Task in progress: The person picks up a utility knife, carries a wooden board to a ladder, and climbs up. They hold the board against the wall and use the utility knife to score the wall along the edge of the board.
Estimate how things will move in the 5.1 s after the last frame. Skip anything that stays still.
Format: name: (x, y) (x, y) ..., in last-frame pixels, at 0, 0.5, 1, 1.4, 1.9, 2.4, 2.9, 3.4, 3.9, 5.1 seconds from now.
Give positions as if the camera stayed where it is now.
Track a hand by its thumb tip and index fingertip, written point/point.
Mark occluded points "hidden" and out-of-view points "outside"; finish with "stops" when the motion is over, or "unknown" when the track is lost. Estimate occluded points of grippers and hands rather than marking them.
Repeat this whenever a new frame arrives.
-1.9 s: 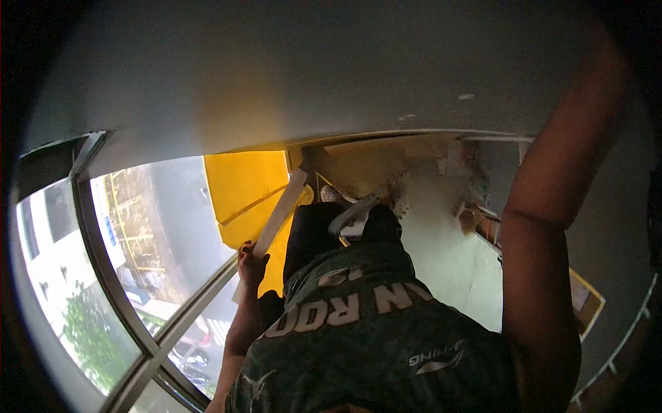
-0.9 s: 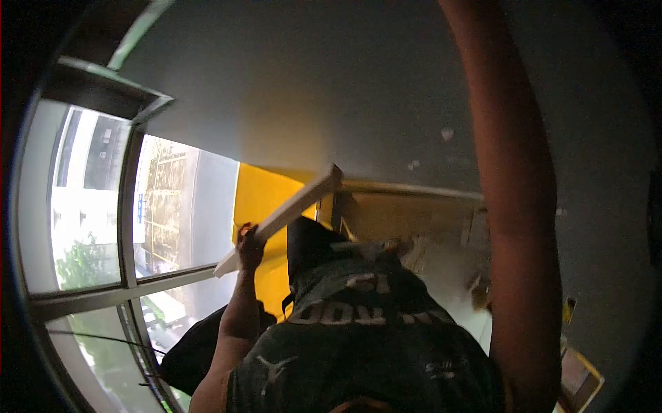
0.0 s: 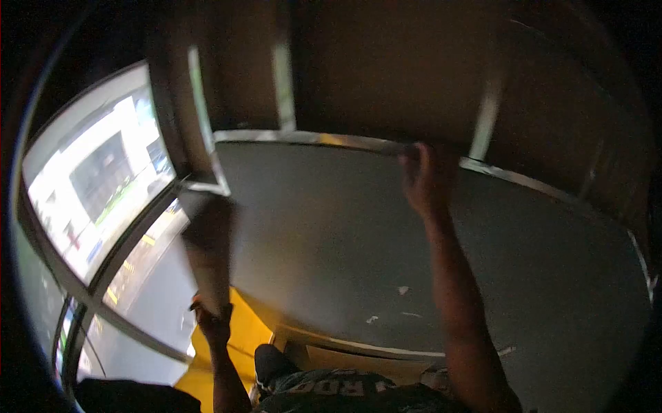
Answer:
long wooden board: (211, 263) (250, 314) (252, 308) (265, 304) (245, 306) (243, 310) (263, 290) (265, 293) (260, 297) (240, 221)
orange utility knife: (195, 305) (277, 300) (309, 309) (327, 317) (310, 310) (300, 313) (317, 305) (361, 305) (388, 314) (326, 239)
left hand: (228, 303)/(214, 288) (265, 312)/(276, 289) (296, 331)/(304, 302) (311, 335)/(308, 306) (294, 331)/(286, 310) (280, 335)/(279, 317) (292, 324)/(294, 302) (287, 318)/(286, 310) (237, 274)/(243, 276) (214, 205)/(222, 204)
right hand: (405, 156)/(419, 142) (418, 163)/(435, 149) (326, 340)/(328, 337) (330, 333)/(332, 323) (310, 326)/(311, 317) (313, 315)/(307, 311) (327, 302)/(325, 301) (365, 312)/(364, 309) (383, 322)/(385, 318) (308, 245)/(328, 231)

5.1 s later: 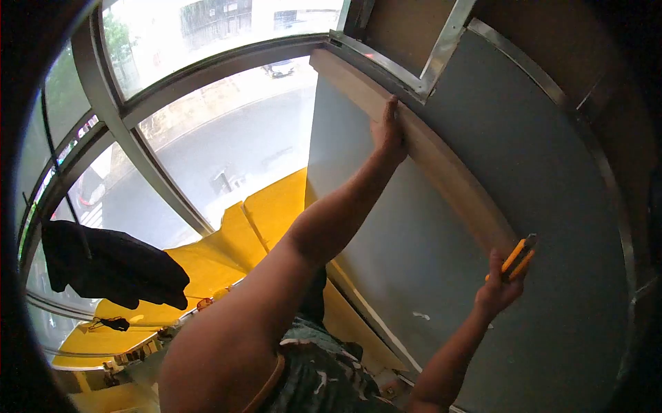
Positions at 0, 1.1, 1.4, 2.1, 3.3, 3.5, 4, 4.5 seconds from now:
long wooden board: (422, 142) (403, 122) (401, 122) (400, 120) (392, 115) (390, 113) stops
orange utility knife: (516, 258) (513, 250) (510, 249) (513, 253) (387, 260) (388, 255) (402, 243) (393, 244)
left hand: (391, 94)/(392, 100) (400, 103)/(349, 90) (401, 105)/(347, 91) (400, 127)/(348, 87) stops
right hand: (496, 249)/(517, 246) (491, 225)/(503, 244) (486, 225)/(501, 242) (493, 233)/(505, 245) (390, 273)/(383, 276) (392, 269)/(384, 271) (407, 261)/(394, 255) (402, 254)/(383, 240)

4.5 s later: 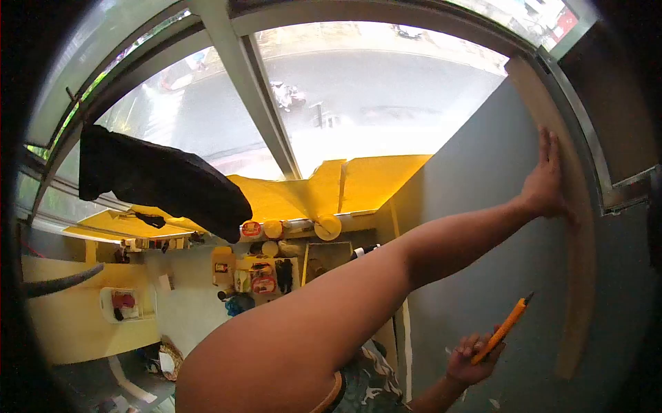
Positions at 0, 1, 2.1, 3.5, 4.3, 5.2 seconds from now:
long wooden board: (575, 196) (567, 183) (565, 144) (575, 190) hidden (573, 219)
orange utility knife: (503, 329) (568, 290) (561, 91) (606, 224) (595, 301) (585, 304)
left hand: (572, 223)/(545, 130) (567, 220)/(544, 129) (578, 214)/(553, 130) (573, 207)/(556, 130) unknown
right hand: (502, 343)/(497, 321) (554, 321)/(569, 301) (566, 106)/(571, 93) (613, 237)/(610, 213) (600, 315)/(600, 284) (584, 323)/(589, 291)

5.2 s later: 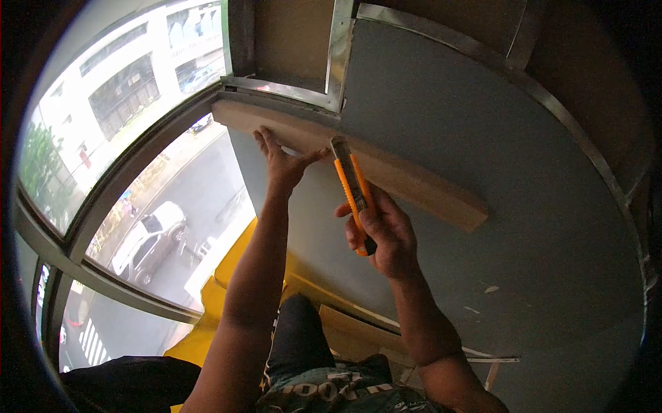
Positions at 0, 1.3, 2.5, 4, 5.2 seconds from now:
long wooden board: (331, 150) (337, 149) (316, 141) (304, 143) (320, 144)
orange utility knife: (354, 193) (369, 198) (336, 138) (514, 244) (498, 230)
right hand: (368, 203)/(353, 181) (380, 205)/(368, 202) (336, 146)/(335, 143) (494, 243)/(500, 236) (473, 227)/(488, 227)

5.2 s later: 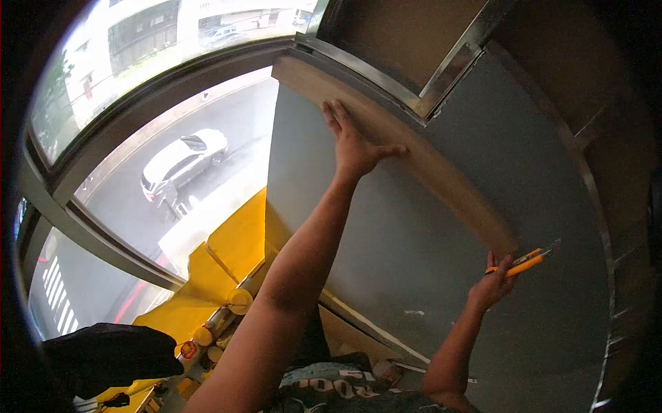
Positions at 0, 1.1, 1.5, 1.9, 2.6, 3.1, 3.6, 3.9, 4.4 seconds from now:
long wooden board: (401, 142) (397, 137) (405, 131) (400, 132) (403, 136) (403, 131) (370, 115) (381, 134) hidden
orange utility knife: (523, 262) (541, 275) (336, 63) (301, 53) (287, 58) (292, 58) (333, 80) (392, 118) (441, 159)
left hand: (403, 151)/(330, 97) (401, 148)/(327, 97) (393, 140)/(337, 96) (381, 133)/(345, 96) (387, 139)/(353, 112) (391, 137)/(363, 107) (384, 141)/(351, 95) (397, 142)/(332, 100) unknown
right hand: (508, 255)/(512, 257) (518, 262)/(525, 257) (347, 78)/(354, 60) (307, 56)/(315, 47) (299, 66)/(307, 58) (299, 67)/(311, 56) (341, 94)/(353, 85) (405, 140)/(414, 125) (457, 187)/(464, 161)

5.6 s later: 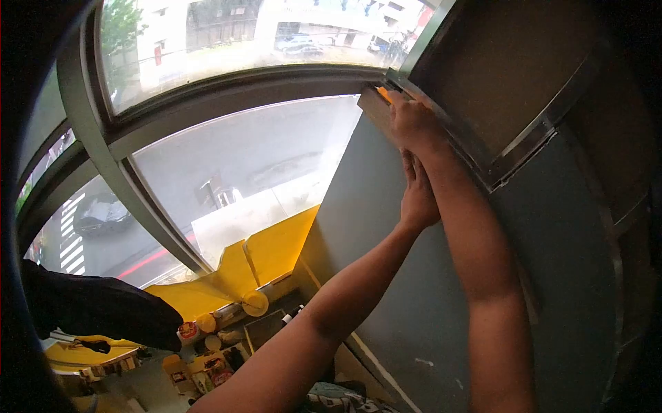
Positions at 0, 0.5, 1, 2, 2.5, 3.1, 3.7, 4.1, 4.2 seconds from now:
long wooden board: (460, 186) (412, 138) (465, 200) (466, 193) (452, 187) (464, 199) (465, 190) stops
orange utility knife: (385, 95) (428, 131) (500, 223) (397, 99) (408, 109) (502, 222) (401, 99) (391, 94) (390, 95)
left hand: (454, 190)/(422, 142) (453, 198)/(419, 143) (468, 207)/(416, 145) (454, 189)/(425, 142) (453, 192)/(419, 143) (465, 205)/(412, 144) (455, 192)/(420, 142) (453, 187)/(426, 142) (450, 185)/(434, 142)
right hand: (395, 103)/(394, 91) (434, 145)/(440, 135) (508, 261)/(513, 230) (408, 110)/(403, 92) (420, 125)/(418, 107) (511, 254)/(514, 228) (413, 110)/(412, 96) (402, 102)/(399, 88) (402, 107)/(399, 92)

